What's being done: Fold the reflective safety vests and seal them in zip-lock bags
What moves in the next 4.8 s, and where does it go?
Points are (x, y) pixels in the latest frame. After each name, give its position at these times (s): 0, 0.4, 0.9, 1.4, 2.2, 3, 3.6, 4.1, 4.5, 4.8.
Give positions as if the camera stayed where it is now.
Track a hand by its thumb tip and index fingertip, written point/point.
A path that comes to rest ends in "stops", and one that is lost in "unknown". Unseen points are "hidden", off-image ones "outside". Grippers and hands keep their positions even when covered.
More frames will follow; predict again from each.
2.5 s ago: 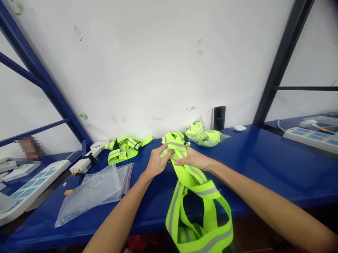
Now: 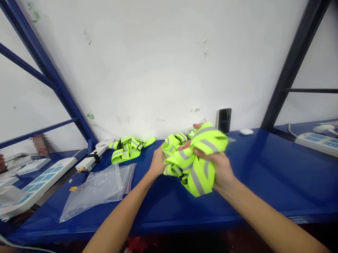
neon yellow reflective safety vest: (194, 160) (180, 169) (185, 144) (186, 137) (177, 156) (177, 151) (176, 151) (167, 146) stops
left hand: (177, 156)/(175, 152) (166, 150)/(167, 147) (178, 162)/(186, 154) (182, 158)/(181, 153) (186, 164)/(177, 139) (181, 161)/(176, 138) (178, 155)/(173, 146) (161, 143)/(158, 142) (151, 144)/(157, 137) unknown
right hand: (192, 148)/(188, 130) (178, 165)/(176, 161) (186, 133)/(189, 132) (193, 119)/(193, 121) (177, 143)/(174, 135) (178, 129)/(177, 121) (179, 153)/(176, 136) (162, 150)/(164, 141) (157, 151)/(160, 141) (163, 151)/(164, 142)

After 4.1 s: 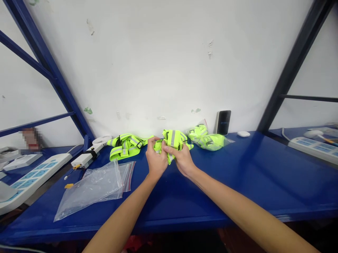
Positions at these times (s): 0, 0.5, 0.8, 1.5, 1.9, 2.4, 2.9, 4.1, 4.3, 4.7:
neon yellow reflective safety vest: (170, 144) (168, 145) (168, 146) (169, 163) (183, 153) (178, 158) (179, 163) (181, 165) stops
clear zip-lock bag: (98, 183) (98, 183) (98, 183) (116, 173) (163, 160) (162, 166) stops
left hand: (164, 141)/(161, 140) (154, 141)/(158, 135) unknown
right hand: (165, 148)/(166, 139) (159, 149)/(163, 139) (165, 149)/(166, 140) (177, 169)/(165, 159) (184, 159)/(177, 150) (189, 162)/(177, 156) (186, 171)/(174, 158) (186, 169)/(179, 162) (184, 169)/(177, 161) (193, 177)/(178, 156)

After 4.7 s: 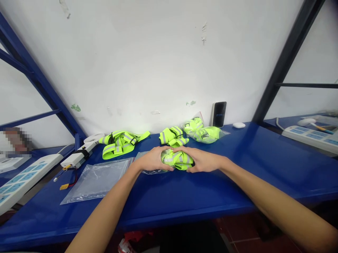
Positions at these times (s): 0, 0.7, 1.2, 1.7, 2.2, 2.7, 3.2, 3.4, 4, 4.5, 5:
neon yellow reflective safety vest: (177, 160) (174, 159) (176, 150) (173, 154) (172, 155) (174, 157) (173, 153) (174, 153) (174, 151) (173, 152) (169, 154)
clear zip-lock bag: (155, 162) (153, 163) (156, 150) (156, 152) (158, 152) (160, 152) (159, 150) (158, 151) (158, 152) (156, 152) (156, 154)
left hand: (174, 172)/(174, 150) (179, 171)/(178, 149) (174, 163)/(173, 138) (170, 158)/(170, 145) (169, 160)/(172, 146) (174, 166)/(175, 146) (177, 162)/(176, 148) (176, 164)/(176, 148) (174, 160)/(177, 143) (179, 163)/(177, 145) (175, 167)/(173, 145)
right hand: (188, 171)/(172, 151) (177, 164)/(170, 156) (179, 152)/(179, 141) (181, 167)/(172, 151) (182, 158)/(171, 154) (181, 167)/(170, 148) (180, 157)/(170, 154) (179, 156)/(170, 152) (179, 152)/(176, 145) (173, 154)/(180, 150) (177, 160)/(169, 152)

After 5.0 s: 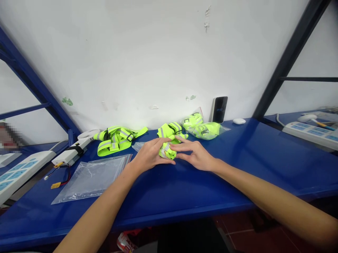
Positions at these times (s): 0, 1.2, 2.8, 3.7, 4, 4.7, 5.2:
neon yellow reflective safety vest: (167, 151) (171, 155) (163, 170) (169, 174) (168, 173) (170, 175) (169, 176)
clear zip-lock bag: (154, 151) (162, 153) (162, 173) (168, 175) (167, 174) (170, 177) (169, 179)
left hand: (174, 164)/(171, 142) (167, 143)/(173, 144) unknown
right hand: (176, 158)/(167, 149) (171, 156)/(170, 159) (178, 143)/(179, 148) (177, 151)/(177, 153) (177, 150)/(176, 155) stops

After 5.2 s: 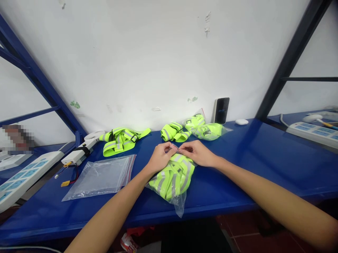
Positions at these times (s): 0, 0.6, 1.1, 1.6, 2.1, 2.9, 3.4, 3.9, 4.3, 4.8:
neon yellow reflective safety vest: (173, 176) (172, 179) (172, 184) (178, 183) (177, 188) (182, 181) (183, 181) (182, 181) (182, 181) (182, 184)
clear zip-lock bag: (172, 178) (171, 181) (171, 186) (178, 183) (178, 188) (183, 182) (184, 181) (183, 182) (183, 182) (183, 185)
left hand: (179, 149)/(177, 153) (178, 151)/(175, 155) (177, 154)/(173, 159) (174, 153)/(176, 152) (173, 161)/(174, 163) (179, 153)/(178, 154) (178, 152)/(177, 156) (178, 152)/(178, 155) (179, 154)/(178, 156) (180, 155)/(178, 159)
right hand: (179, 152)/(177, 155) (177, 154)/(177, 157) (178, 155)/(177, 158) (179, 155)/(181, 158) (176, 156)/(179, 162) (181, 151)/(180, 154) (181, 151)/(180, 154) (181, 152)/(180, 155) (180, 153)/(180, 156) (179, 155)/(180, 157)

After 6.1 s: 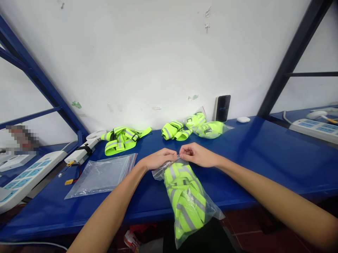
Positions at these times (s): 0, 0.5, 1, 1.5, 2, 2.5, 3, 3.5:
neon yellow reflective safety vest: (186, 197) (187, 197) (187, 193) (189, 191) (193, 193) (192, 191) (192, 193) (192, 194)
clear zip-lock bag: (187, 197) (188, 197) (189, 193) (191, 191) (194, 193) (194, 192) (194, 193) (193, 194)

